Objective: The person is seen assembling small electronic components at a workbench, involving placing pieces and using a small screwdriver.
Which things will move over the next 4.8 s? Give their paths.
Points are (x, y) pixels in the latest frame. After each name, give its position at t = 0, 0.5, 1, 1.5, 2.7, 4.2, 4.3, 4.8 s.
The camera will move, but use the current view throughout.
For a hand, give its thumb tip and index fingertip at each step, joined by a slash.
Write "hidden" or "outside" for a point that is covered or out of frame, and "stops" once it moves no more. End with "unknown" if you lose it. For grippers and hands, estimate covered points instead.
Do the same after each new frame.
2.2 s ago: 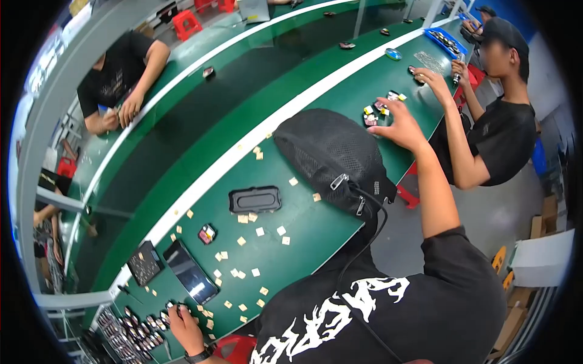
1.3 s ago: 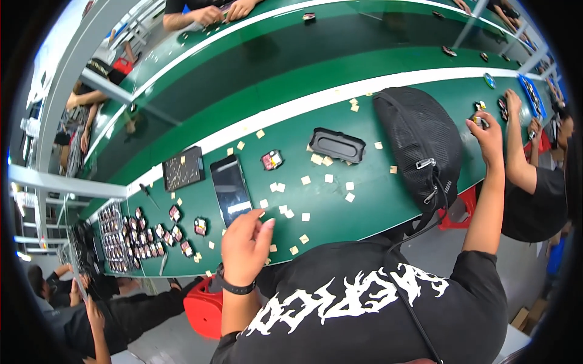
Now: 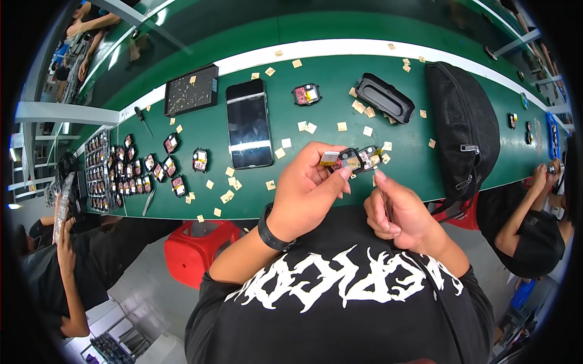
black watch case with circuit board: (344, 162) (353, 167) (351, 174) (353, 179) (350, 175) (353, 179) (353, 180) (355, 186)
metal tweezers: (386, 200) (376, 180) (375, 188) hidden hidden hidden hidden hidden
left hand: (345, 172)/(343, 151) (342, 180)/(345, 155) (340, 183)/(348, 157) (342, 191)/(351, 168) (343, 184)/(348, 171) (348, 190)/(351, 179) (349, 194)/(352, 182) (350, 198)/(352, 183)
right hand: (380, 173)/(382, 216) (368, 183)/(365, 184) (376, 190)/(376, 186) (372, 193)/(373, 183) (361, 184)/(363, 180) (363, 189)/(364, 179) (359, 187)/(363, 178) (370, 193)/(376, 171)

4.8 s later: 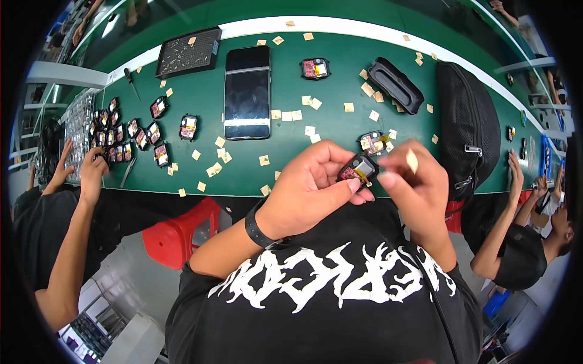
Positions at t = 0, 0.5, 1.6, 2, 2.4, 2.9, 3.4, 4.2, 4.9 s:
black watch case with circuit board: (359, 171) (357, 175) (209, 151) (199, 140) stops
black watch case with circuit board: (510, 133) (510, 133) (510, 133) (510, 125) (379, 131) (347, 141) (357, 145) (342, 157) (356, 160)
left hand: (355, 183)/(358, 167) (350, 184)/(359, 161) (205, 155)/(206, 140) (179, 145)/(165, 132) (381, 140)/(385, 111) (336, 157)/(348, 121) (343, 161)/(360, 115) (332, 170)/(348, 129) (343, 171)/(363, 135)
right hand: (378, 180)/(386, 157) (369, 196)/(364, 170) (503, 141)/(514, 148) (506, 128)/(509, 131) (410, 156)/(411, 138) (392, 157)/(388, 161) (371, 166)/(380, 159) (364, 186)/(372, 157) (366, 175)/(368, 167)

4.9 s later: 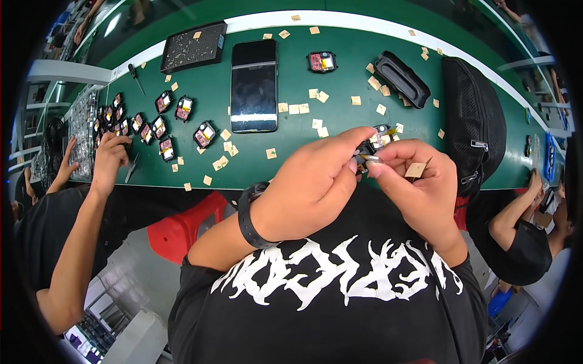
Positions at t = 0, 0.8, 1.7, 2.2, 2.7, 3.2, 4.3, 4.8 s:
black watch case with circuit board: (363, 153) (363, 164) (344, 165) (360, 175) (358, 186) stops
metal tweezers: hidden hidden (409, 188) (376, 198) (367, 209) (363, 213) stops
left hand: (351, 163)/(371, 128) (354, 182)/(374, 136) (345, 164)/(362, 155) (354, 171)/(371, 159) (354, 177)/(371, 171) (354, 180)/(369, 171) (352, 179)/(367, 176) (351, 178)/(366, 176)
right hand: (374, 168)/(376, 160) (365, 168)/(383, 153) (394, 198)/(397, 179) (397, 201)/(394, 183) (388, 207)/(384, 193) (383, 214)/(384, 196) (380, 217)/(381, 199) (378, 215)/(380, 197)

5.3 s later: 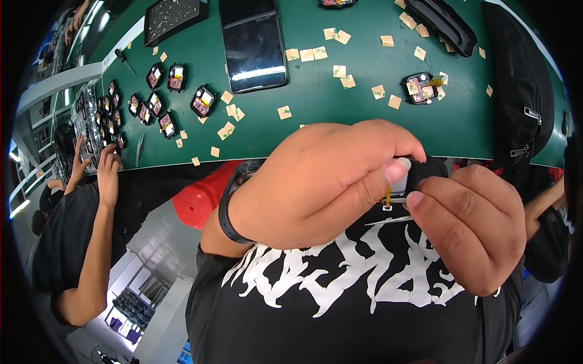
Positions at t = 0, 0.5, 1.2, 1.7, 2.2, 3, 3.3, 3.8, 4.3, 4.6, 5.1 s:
black watch case with circuit board: (420, 88) (420, 88) (420, 88) (420, 88) (420, 88) (420, 88) (420, 88) (420, 88) (429, 89) (429, 93) (396, 120)
black watch case with circuit board: (398, 179) (394, 170) (390, 181) (387, 184) (375, 161) (381, 164) (383, 169) (380, 159) (200, 113) (182, 96) (172, 110)
metal tweezers: (398, 211) (402, 203) (393, 211) (391, 212) (403, 195) (399, 200) (391, 198) (385, 186) (401, 166) (411, 153) (427, 130)
left hand: (388, 167)/(412, 158) (388, 159)/(405, 153) (387, 170)/(402, 163) (386, 176)/(401, 167) (365, 177)/(389, 136) (370, 156)/(394, 135) (371, 162)/(395, 135) (362, 158)/(393, 133) (202, 116)/(198, 101) (182, 98)/(173, 92) (345, 130)/(346, 67)
right hand: (420, 213)/(423, 194) (426, 205)/(436, 185) (416, 217)/(419, 196) (416, 212)/(418, 196) (430, 205)/(437, 180) (424, 207)/(428, 185) (417, 208)/(421, 186) (419, 191)/(419, 174) (437, 109)/(436, 63) (425, 109)/(432, 76) (391, 143)/(409, 84)

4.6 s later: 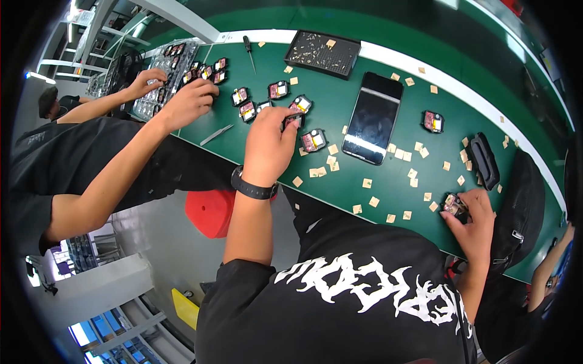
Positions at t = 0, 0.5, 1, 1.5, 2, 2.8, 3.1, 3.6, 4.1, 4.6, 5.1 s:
black watch case with circuit board: (455, 207) (440, 217) (426, 195) (429, 192) (435, 202) (435, 202) (437, 203) (433, 213) (430, 210) stops
metal tweezers: (437, 238) (450, 228) (450, 244) (447, 223) hidden hidden hidden hidden (438, 257) (431, 277) (437, 255)
left hand: (294, 122)/(289, 112) (413, 212)/(425, 176) (422, 201)/(432, 181) (423, 197)/(432, 175) (427, 205)/(441, 182) (431, 207)/(442, 197) (429, 211)/(443, 199) (422, 218)/(438, 204) (420, 220)/(439, 195) (415, 212)/(438, 189) (423, 217)/(438, 192)
right hand: (447, 217)/(461, 197) (427, 229)/(453, 200) (455, 222)/(449, 210) (436, 214)/(443, 216) (451, 231)/(465, 221) (441, 220)/(447, 218) (440, 219)/(444, 212) (433, 218)/(450, 212) (425, 235)/(437, 210) (408, 259)/(415, 253) (431, 232)/(443, 211)

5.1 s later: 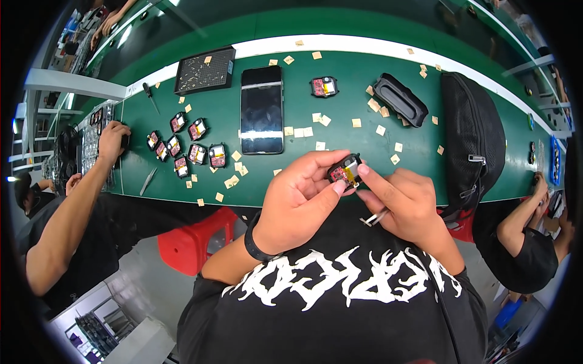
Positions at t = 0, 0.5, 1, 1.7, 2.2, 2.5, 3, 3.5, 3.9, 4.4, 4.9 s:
black watch case with circuit board: (345, 171) (329, 169) (193, 163) (204, 173) stops
black watch case with circuit board: hidden (517, 143) (499, 146) (467, 151) (364, 155) (352, 136) (357, 149) (357, 154) (360, 155) (365, 162) (368, 167)
metal tweezers: (377, 217) hidden hidden hidden hidden (401, 204) (389, 164) (392, 164) (394, 165) (397, 165) hidden
left hand: (338, 185)/(346, 153) (323, 183)/(323, 149) (194, 166)/(189, 152) (355, 167)/(357, 113) (356, 151)/(359, 133) (338, 136)/(340, 114) (347, 155)/(344, 137) (351, 162)/(352, 135) (350, 166)/(357, 141) (358, 172)/(363, 152) (363, 178)/(369, 157)
right hand: (364, 194)/(359, 169) (366, 208)/(360, 169) (496, 155)/(507, 156) (445, 171)/(468, 152) (397, 168)/(408, 188) (392, 167)/(388, 181) (373, 166)/(380, 168) (381, 169)/(385, 156) (374, 176)/(375, 159) (385, 177)/(387, 174) (379, 179)/(380, 175)

